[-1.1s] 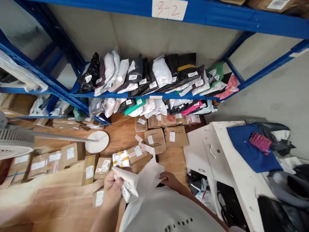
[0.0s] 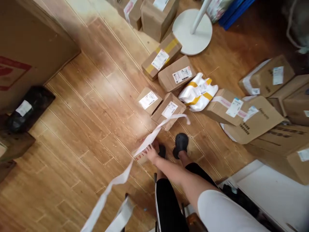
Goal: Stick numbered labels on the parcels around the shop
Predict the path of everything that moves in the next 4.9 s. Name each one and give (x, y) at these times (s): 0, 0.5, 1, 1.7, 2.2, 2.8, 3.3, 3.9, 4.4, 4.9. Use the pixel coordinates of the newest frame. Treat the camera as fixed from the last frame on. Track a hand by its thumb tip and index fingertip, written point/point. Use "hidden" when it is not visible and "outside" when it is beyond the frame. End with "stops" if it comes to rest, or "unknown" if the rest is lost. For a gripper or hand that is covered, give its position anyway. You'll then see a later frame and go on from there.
long strip of numbered labels: hidden hidden (219, 163) outside (302, 178) (267, 159) (253, 151) (239, 150) stops
small cardboard box with red-printed tape: (143, 155) (171, 140) (201, 128) (210, 131) stops
number label 1001: hidden hidden (191, 157) (297, 180) (265, 157) (269, 156) stops
number label 1002: hidden hidden hidden hidden (265, 166) (243, 148) (233, 141) (229, 133) (227, 131) (229, 135)
number label 1003: hidden hidden hidden hidden (305, 184) (268, 161) (252, 150) (242, 145) stops
number label 1004: hidden hidden hidden hidden hidden (268, 165) (253, 157) (240, 149) stops
right hand: (149, 157)/(143, 150) (183, 155)/(188, 137) (219, 133)/(215, 131) outside (307, 168)/(299, 167) (294, 162)/(292, 163) (258, 148)/(258, 145) (249, 138)/(245, 137) (246, 136)/(241, 134) (240, 135)/(240, 135)

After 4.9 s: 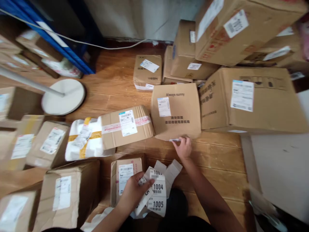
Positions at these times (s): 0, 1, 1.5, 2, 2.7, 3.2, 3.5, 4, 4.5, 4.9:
long strip of numbered labels: (154, 191) (93, 227) outside outside outside outside outside outside outside outside
number label 1003: (157, 173) (95, 194) (82, 214) (150, 135) hidden hidden hidden hidden hidden hidden
number label 1004: (157, 188) (100, 214) outside outside outside outside outside outside (68, 185) (80, 172)
number label 1005: (157, 205) hidden hidden outside outside outside outside outside (48, 225) outside
left hand: (153, 179)/(150, 183) (90, 207)/(103, 206) (80, 227)/(96, 208) outside outside outside outside outside/(25, 231) (42, 230)/(53, 225) outside
right hand: (172, 139)/(175, 137) (95, 203)/(101, 191) (87, 210)/(94, 201) (150, 133)/(153, 129) outside/(50, 226) outside outside outside/(25, 223) (66, 189)/(73, 184) (79, 171)/(86, 169)

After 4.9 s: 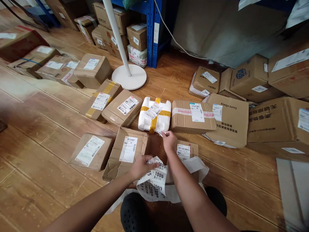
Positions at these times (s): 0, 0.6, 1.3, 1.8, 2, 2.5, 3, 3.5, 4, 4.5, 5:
long strip of numbered labels: (155, 176) (151, 181) (147, 175) (146, 171) (148, 162) (148, 149) (148, 148) (147, 148) (147, 149) (143, 159) (126, 159)
number label 1004: (161, 133) (164, 134) (163, 133) (162, 134) (162, 134) (163, 133) (160, 135) (159, 133) (158, 132) (155, 131) (155, 131)
number label 1005: (160, 165) (156, 167) (152, 161) (151, 156) (153, 150) hidden hidden hidden hidden (146, 143) (130, 142)
number label 1006: (159, 175) (155, 177) (152, 171) (151, 167) (152, 160) (149, 144) (149, 143) (148, 144) (148, 148) (148, 154) (135, 152)
number label 1007: (157, 187) (154, 185) (151, 184) (149, 178) (149, 169) (148, 151) (148, 150) (147, 151) (147, 151) hidden hidden
left hand: (160, 165)/(156, 167) (155, 167)/(152, 168) (151, 160)/(149, 163) (150, 156)/(149, 158) (151, 149)/(150, 150) (151, 137)/(150, 135) (150, 137)/(150, 134) (150, 136)/(150, 134) (149, 138)/(149, 135) (143, 144)/(146, 147) (126, 139)/(129, 146)
right hand: (163, 131)/(164, 133) (166, 133)/(170, 134) (166, 136)/(168, 135) (166, 134)/(166, 132) (167, 134)/(167, 133) (169, 134)/(168, 135) (164, 138)/(163, 139) (160, 134)/(163, 137) (156, 136)/(155, 131) (147, 142)/(146, 139) (135, 141)/(135, 138)

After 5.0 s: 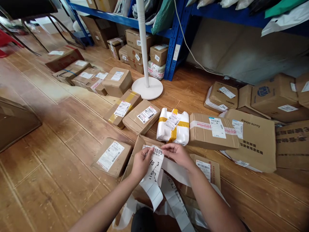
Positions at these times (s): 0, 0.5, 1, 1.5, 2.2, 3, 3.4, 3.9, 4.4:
long strip of numbered labels: (154, 169) (148, 167) (144, 166) (122, 195) (117, 191) (120, 174) (114, 173) (112, 173) (109, 175)
number label 1005: (157, 152) (151, 149) (148, 149) (126, 132) hidden hidden hidden hidden hidden
number label 1006: (162, 163) (149, 159) (147, 159) (126, 170) (120, 166) (119, 150) (115, 128) (109, 128) (102, 126)
number label 1007: hidden hidden hidden (126, 183) (121, 179) (122, 160) (115, 153) (115, 153) (112, 155)
number label 1008: hidden hidden hidden (126, 198) (120, 193) (123, 171) (116, 162) (115, 161) (112, 163)
left hand: (154, 149)/(155, 156) (149, 150)/(149, 155) (148, 154)/(148, 154) (126, 173)/(129, 175) (119, 171)/(125, 172) (119, 154)/(120, 158) (112, 153)/(112, 157) (112, 154)/(112, 157) (109, 156)/(106, 161)
right hand: (163, 152)/(161, 148) (154, 146)/(154, 145) (148, 149)/(150, 147) (125, 132)/(126, 133) (123, 131)/(124, 125) (119, 144)/(121, 145) (117, 124)/(119, 125) (109, 128)/(111, 127) (104, 128)/(104, 128)

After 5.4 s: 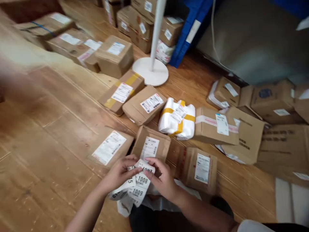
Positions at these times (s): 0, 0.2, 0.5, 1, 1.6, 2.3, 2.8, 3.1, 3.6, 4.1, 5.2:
long strip of numbered labels: (139, 184) (162, 187) (184, 193) (191, 195) (183, 205) (182, 222) (183, 211) (171, 214) (156, 211) (131, 231) (116, 228)
number label 1007: (146, 169) (166, 172) (189, 176) (196, 178) (187, 184) (203, 193) hidden hidden hidden hidden hidden
number label 1008: (142, 180) (166, 183) hidden hidden hidden hidden (191, 203) (176, 199) (158, 191) (137, 206) (145, 203)
left hand: (140, 168)/(140, 173) (167, 174)/(167, 176) (188, 174)/(184, 182) (195, 172)/(193, 180) (190, 183)/(187, 188) (191, 220)/(184, 219) (187, 203)/(185, 210) (172, 198)/(170, 200) (156, 193)/(157, 193) (136, 217)/(132, 218) (122, 209)/(126, 209)
right hand: (146, 172)/(145, 159) (170, 173)/(168, 168) (190, 174)/(189, 174) (198, 176)/(195, 174) (192, 183)/(189, 183) (200, 189)/(203, 191) unknown

